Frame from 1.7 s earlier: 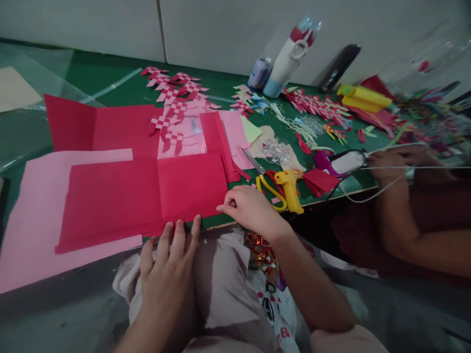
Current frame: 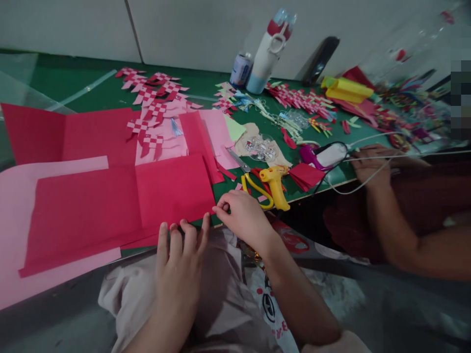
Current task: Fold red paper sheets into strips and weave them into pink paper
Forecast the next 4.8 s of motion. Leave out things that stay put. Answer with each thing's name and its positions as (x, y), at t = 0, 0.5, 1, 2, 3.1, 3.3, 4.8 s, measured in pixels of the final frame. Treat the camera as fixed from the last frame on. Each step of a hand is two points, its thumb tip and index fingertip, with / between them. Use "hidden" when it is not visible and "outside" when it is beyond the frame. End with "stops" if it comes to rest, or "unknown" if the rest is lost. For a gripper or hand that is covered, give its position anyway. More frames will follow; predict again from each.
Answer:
red paper sheet with folded edge: (130, 205) (130, 206) (130, 206) (131, 206) (125, 209) (123, 212) (46, 292)
left hand: (192, 245)/(206, 218) (192, 242)/(208, 216) (195, 244)/(211, 217) (122, 280)/(120, 242) (25, 307)/(47, 274) outside/(4, 284) unknown
right hand: (215, 207)/(220, 212) (227, 231)/(213, 211) (226, 236)/(215, 211) (228, 235)/(217, 212) (227, 228)/(215, 213) (226, 227)/(217, 212) (70, 329)/(80, 285)

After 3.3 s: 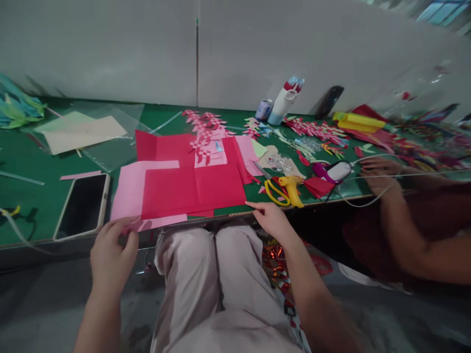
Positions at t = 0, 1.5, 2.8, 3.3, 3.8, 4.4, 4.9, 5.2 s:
red paper sheet with folded edge: (195, 190) (180, 210) outside outside outside (229, 347) outside outside
left hand: (132, 228)/(138, 218) (119, 243)/(110, 231) outside outside (162, 352)/(163, 340) (165, 325)/(167, 315) outside outside
right hand: (256, 211)/(248, 204) (185, 233)/(185, 216) (241, 336)/(234, 336) (244, 315)/(242, 317) (266, 300)/(265, 297) (274, 284)/(266, 280) (244, 349)/(226, 335) outside

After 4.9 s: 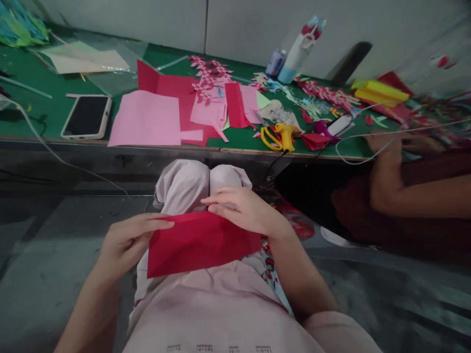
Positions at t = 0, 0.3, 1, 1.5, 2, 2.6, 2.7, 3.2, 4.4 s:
red paper sheet with folded edge: (205, 241) (199, 249) (203, 248) (199, 249) (198, 253) (201, 249) stops
left hand: (153, 230)/(170, 228) (150, 240)/(174, 238) (167, 229)/(166, 223) (168, 220)/(168, 218) (170, 219)/(170, 219) (170, 227)/(169, 221) (170, 226)/(169, 220) (170, 225)/(168, 222) (169, 227)/(172, 224)
right hand: (211, 207)/(200, 206) (194, 229)/(189, 230) (194, 223)/(190, 229) (180, 218)/(175, 221) (181, 219)/(178, 223) (181, 222)/(179, 226) (181, 222)/(180, 227) (182, 221)/(178, 228) (190, 223)/(186, 224)

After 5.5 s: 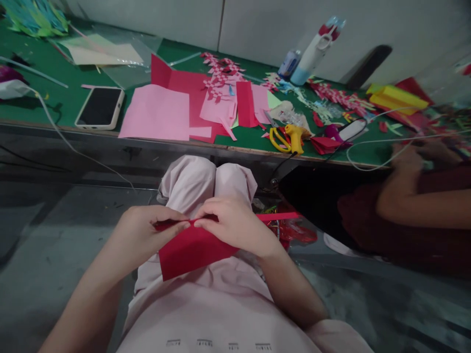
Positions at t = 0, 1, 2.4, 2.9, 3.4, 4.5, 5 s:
red paper sheet with folded edge: (210, 247) (206, 244) (204, 242) (202, 243) (198, 245) (191, 247) (190, 248)
left hand: (184, 224)/(186, 225) (179, 224)/(182, 227) (187, 219)/(192, 223) (193, 215)/(201, 223) (198, 217)/(203, 223) (200, 214)/(207, 220) (195, 216)/(203, 224)
right hand: (198, 221)/(194, 224) (209, 220)/(205, 223) (214, 216)/(210, 218) (214, 214)/(207, 217) (210, 213)/(204, 218) (215, 214)/(210, 218) (216, 214)/(211, 217)

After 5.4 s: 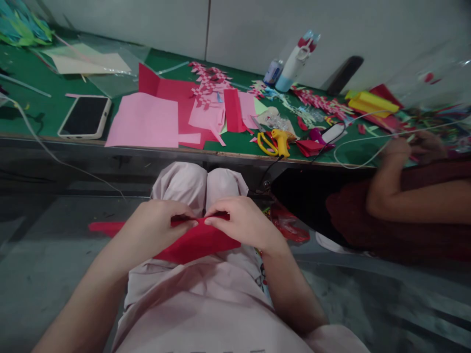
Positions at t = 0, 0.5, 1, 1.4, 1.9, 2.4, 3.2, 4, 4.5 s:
red paper sheet with folded edge: (175, 250) (171, 254) (167, 256) (162, 259) (160, 261) (161, 261) (157, 262) (157, 264) (155, 260)
left hand: (187, 221)/(193, 223) (193, 222)/(197, 226) (185, 222)/(190, 229) (193, 224)/(196, 228) (196, 223)/(199, 228) (193, 222)/(198, 224) (197, 219)/(200, 219) (201, 220)/(202, 226) (193, 219)/(194, 227)
right hand: (208, 219)/(204, 220) (207, 219)/(202, 223) (209, 218)/(205, 221) (211, 221)/(206, 222) (210, 220)/(205, 222) (207, 218)/(202, 222) (211, 219)/(205, 219) (214, 216)/(210, 219) (222, 212)/(218, 216)

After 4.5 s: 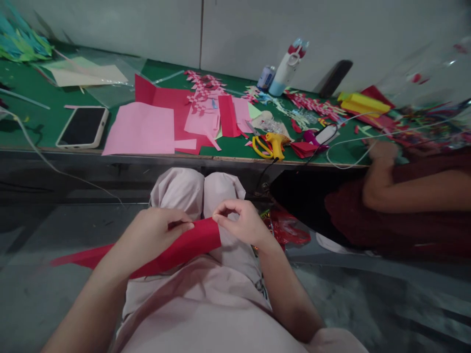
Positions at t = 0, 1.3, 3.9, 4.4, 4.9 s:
red paper sheet with folded edge: (151, 267) (215, 224) (179, 215) (171, 218) (176, 215)
left hand: (188, 224)/(190, 232) (170, 208)/(168, 209) unknown
right hand: (217, 217)/(214, 220) (265, 194)/(266, 196) (180, 212)/(186, 191) (186, 210)/(192, 189) (199, 191)/(198, 185)

